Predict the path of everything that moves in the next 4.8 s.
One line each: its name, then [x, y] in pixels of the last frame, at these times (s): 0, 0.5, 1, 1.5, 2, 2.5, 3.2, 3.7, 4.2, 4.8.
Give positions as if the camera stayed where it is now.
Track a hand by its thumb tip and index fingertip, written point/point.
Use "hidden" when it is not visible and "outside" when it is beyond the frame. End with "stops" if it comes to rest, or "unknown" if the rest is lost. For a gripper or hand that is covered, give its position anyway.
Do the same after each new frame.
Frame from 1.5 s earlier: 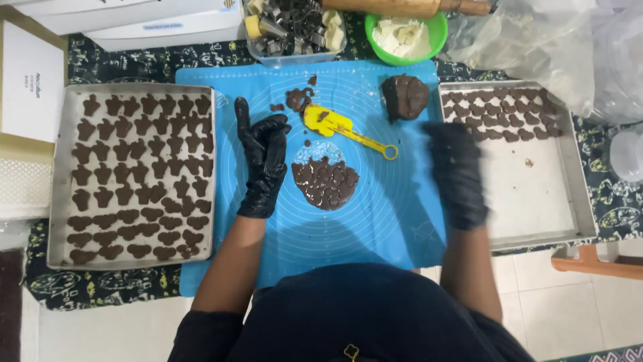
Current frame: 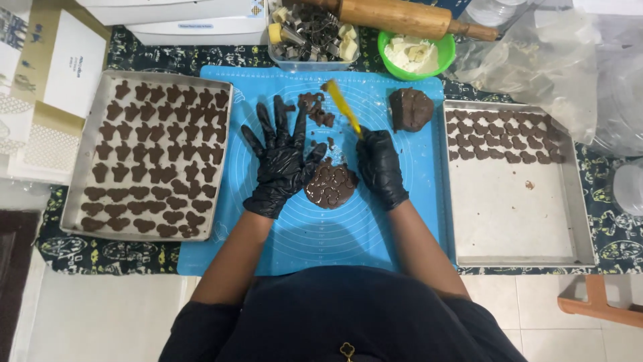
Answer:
yellow spatula: [346, 109] [369, 103] [363, 105] [362, 113] [339, 144] [338, 151] [341, 154] [342, 151] [342, 140] [339, 132]
piece of cut chocolate dough: [328, 177] [328, 177] [328, 177] [328, 177] [328, 177] [328, 177] [328, 177] [320, 167] [314, 147] [311, 134]
left hand: [324, 144]/[303, 105] [332, 151]/[326, 110] [322, 152]/[324, 114] [285, 131]/[300, 117] [254, 154]/[266, 158] [268, 153]/[272, 139] [262, 139]/[268, 122] [258, 136]/[273, 122] [260, 144]/[259, 116] [301, 120]/[279, 97]
right hand: [359, 145]/[363, 132] [368, 135]/[370, 127] [364, 136]/[368, 121] [377, 130]/[369, 133] [354, 150]/[357, 140] [353, 150]/[353, 142] [350, 154]/[354, 144] [353, 145]/[345, 138] [356, 137]/[351, 128] [359, 127]/[357, 130]

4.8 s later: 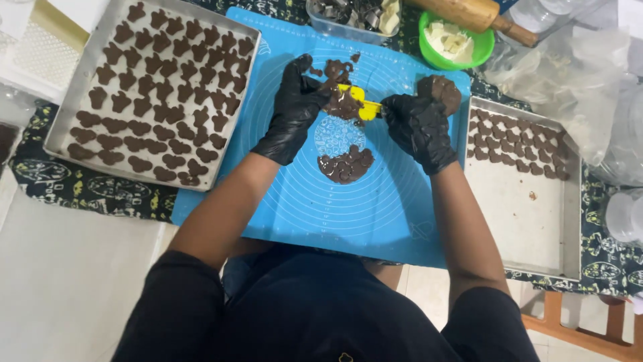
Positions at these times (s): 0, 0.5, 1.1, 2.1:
left hand: [328, 89]/[309, 59] [321, 74]/[310, 54] [328, 79]/[322, 61] [319, 91]/[329, 80]
right hand: [390, 107]/[386, 110] [379, 109]/[380, 98] [374, 118]/[379, 103] [388, 102]/[386, 81]

